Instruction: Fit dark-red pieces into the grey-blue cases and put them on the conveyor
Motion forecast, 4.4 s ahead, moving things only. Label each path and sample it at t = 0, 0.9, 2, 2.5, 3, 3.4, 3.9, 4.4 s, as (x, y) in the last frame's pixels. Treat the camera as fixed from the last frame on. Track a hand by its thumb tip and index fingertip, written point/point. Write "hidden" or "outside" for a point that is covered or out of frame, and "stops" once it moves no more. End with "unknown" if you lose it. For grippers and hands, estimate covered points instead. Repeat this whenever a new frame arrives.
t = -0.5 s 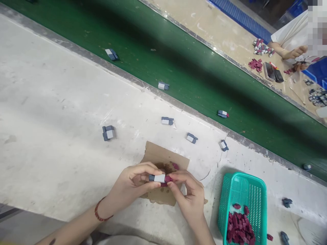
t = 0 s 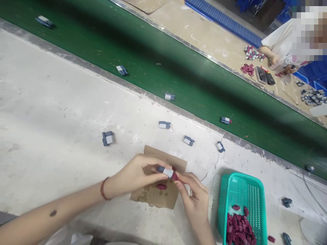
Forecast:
grey-blue case: (166, 172) (186, 108) (267, 139) stops
grey-blue case: (122, 70) (122, 70) (144, 162) (139, 165) (139, 164) (139, 168) (145, 179) (147, 178)
dark-red piece: (175, 176) (190, 109) (272, 142) stops
dark-red piece: hidden hidden (170, 173) (154, 170) (144, 171) (146, 171) (144, 173) (150, 175)
left hand: (169, 172)/(172, 170) (187, 110)/(187, 105) (150, 169)/(153, 165) (146, 169)/(146, 164) (146, 170)/(150, 160) (145, 168)/(140, 183) (152, 180)/(156, 186) (153, 178)/(149, 191)
right hand: (178, 182)/(173, 178) (234, 221)/(229, 219) (178, 174)/(176, 173) (166, 176)/(160, 175) (158, 173)/(156, 183) (159, 172)/(157, 182) (163, 171)/(163, 181) (161, 173)/(161, 183)

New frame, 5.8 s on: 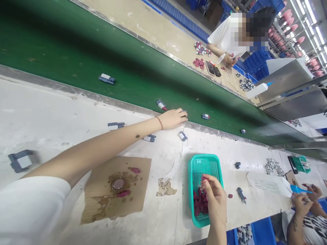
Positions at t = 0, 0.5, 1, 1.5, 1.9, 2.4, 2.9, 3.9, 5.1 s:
grey-blue case: (185, 114) (187, 111) (106, 139) (77, 168) (84, 174) (78, 177) (109, 134) (186, 116) (213, 122)
dark-red piece: (204, 179) (192, 168) (112, 180) (101, 178) (105, 173) (99, 176) (116, 134) hidden (216, 123)
left hand: (181, 123)/(186, 121) (192, 113)/(192, 107) (128, 131)/(126, 138) (99, 174)/(101, 168) (103, 179)/(113, 171) (104, 180)/(116, 175) (130, 135)/(137, 134) (182, 118)/(185, 117) (151, 105)/(157, 100)
right hand: (204, 179)/(202, 177) (193, 169)/(189, 166) (122, 179)/(119, 189) (115, 178)/(113, 192) (123, 167)/(125, 176) (114, 172)/(116, 181) (161, 167)/(157, 162) (204, 186)/(200, 183) (128, 176)/(121, 180)

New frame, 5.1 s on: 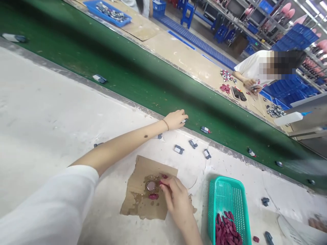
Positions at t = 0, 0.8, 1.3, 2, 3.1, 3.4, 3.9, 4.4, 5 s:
grey-blue case: (183, 121) (142, 162) (148, 175) (152, 180) (182, 116) stops
grey-blue case: (100, 79) (100, 79) (100, 79) (100, 79) (161, 110) (160, 110) (145, 160) (144, 166) (149, 181)
dark-red piece: (161, 185) (147, 176) (158, 165) (164, 173) (187, 117) stops
dark-red piece: hidden hidden hidden hidden (220, 211) (179, 188) (149, 183) (150, 182) (157, 181)
left hand: (183, 124)/(188, 120) (147, 166)/(147, 163) (150, 178)/(153, 176) (152, 184)/(155, 183) (162, 112)/(165, 109) (161, 111)/(159, 110) (150, 168)/(150, 162) (147, 171)/(144, 168) (152, 184)/(150, 185)
right hand: (163, 184)/(157, 185) (154, 185)/(147, 191) (162, 179)/(160, 179) (158, 184)/(153, 185) (222, 205)/(219, 206) (177, 189)/(176, 189) (150, 184)/(145, 190) (155, 179)/(153, 191) (160, 174)/(160, 187)

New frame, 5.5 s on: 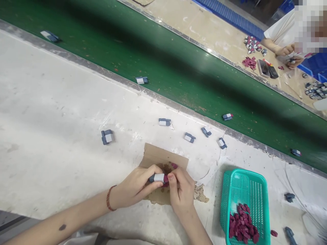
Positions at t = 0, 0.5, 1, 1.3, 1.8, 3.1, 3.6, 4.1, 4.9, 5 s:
grey-blue case: (157, 178) (169, 181) (181, 94) (294, 146) stops
grey-blue case: (142, 80) (142, 80) (163, 91) (170, 95) (175, 130) (145, 160) (151, 159) (150, 159) (156, 172) (156, 172)
dark-red piece: (166, 179) (185, 189) (195, 94) (212, 110) stops
dark-red piece: hidden hidden hidden hidden (248, 214) (159, 173) (157, 172) (166, 172) stops
left hand: (161, 177)/(161, 181) (175, 182)/(172, 184) (183, 96)/(183, 94) (175, 97)/(176, 93) (177, 121)/(179, 124) (155, 154)/(159, 152) (157, 167)/(160, 158) (158, 164)/(157, 158) (164, 176)/(165, 174) (163, 176)/(165, 175)
right hand: (171, 173)/(166, 185) (204, 193)/(190, 201) (230, 212)/(227, 212) (232, 212)/(227, 215) (248, 207)/(241, 201) (163, 177)/(158, 180) (163, 177)/(157, 180) (171, 172)/(170, 175) (170, 174)/(168, 176) (170, 175)/(168, 176)

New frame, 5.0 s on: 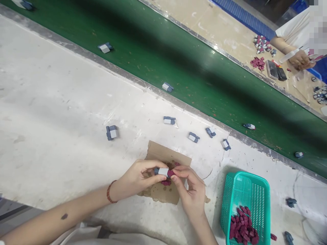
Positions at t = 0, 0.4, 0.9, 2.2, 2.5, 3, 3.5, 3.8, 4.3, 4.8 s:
grey-blue case: (162, 171) (167, 174) (176, 177) (223, 110) stops
grey-blue case: (168, 87) (168, 87) (168, 87) (168, 87) (223, 120) (217, 144) (164, 160) (155, 157) (152, 164) (149, 163)
dark-red piece: (171, 173) (179, 177) (194, 183) (200, 100) (206, 103) (229, 114) stops
dark-red piece: hidden hidden hidden hidden hidden (245, 214) (171, 178) (166, 177) (181, 172) (169, 172)
left hand: (167, 175)/(169, 174) (171, 177)/(173, 176) (178, 181)/(178, 179) (203, 102)/(201, 97) (214, 118)/(214, 116) (214, 149)/(209, 142) (170, 162)/(165, 155) (159, 165)/(160, 154) (161, 171)/(157, 163) (156, 167)/(156, 158)
right hand: (174, 175)/(172, 176) (178, 178)/(172, 180) (188, 176)/(181, 173) (236, 225)/(229, 217) (233, 220)/(228, 218) (246, 215)/(242, 205) (174, 182)/(168, 181) (167, 178)/(161, 176) (182, 167)/(174, 168) (171, 175)/(164, 167)

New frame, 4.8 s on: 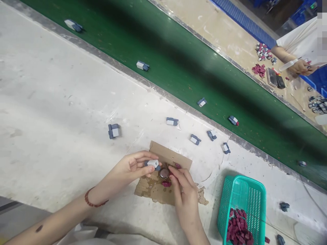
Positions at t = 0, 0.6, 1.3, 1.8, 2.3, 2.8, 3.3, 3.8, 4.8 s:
grey-blue case: (152, 165) (152, 168) (164, 179) (171, 184) (212, 183) (248, 130) stops
grey-blue case: (202, 102) (202, 102) (202, 102) (202, 102) (202, 102) (202, 102) (202, 102) (265, 146) (178, 144)
grey-blue case: (143, 66) (143, 66) (143, 66) (143, 66) (143, 66) (200, 105) (216, 151) (212, 163) (212, 163)
dark-red piece: (170, 174) (160, 177) (175, 178) (179, 184) (220, 189) (253, 133) stops
dark-red piece: hidden hidden hidden hidden hidden hidden hidden (248, 222) (208, 190)
left hand: (159, 168)/(158, 159) (158, 174)/(156, 167) (168, 183)/(165, 174) (171, 189)/(168, 178) (204, 179)/(203, 175) (206, 107)/(202, 103) (217, 151)/(213, 144) (251, 146)/(260, 149) (188, 146)/(184, 140)
right hand: (173, 176)/(166, 168) (164, 177)/(160, 183) (179, 178)/(175, 178) (176, 182)/(171, 186) (205, 184)/(202, 177) (254, 224)/(246, 215) (234, 219)/(230, 214) (253, 225)/(244, 214) (211, 189)/(204, 187)

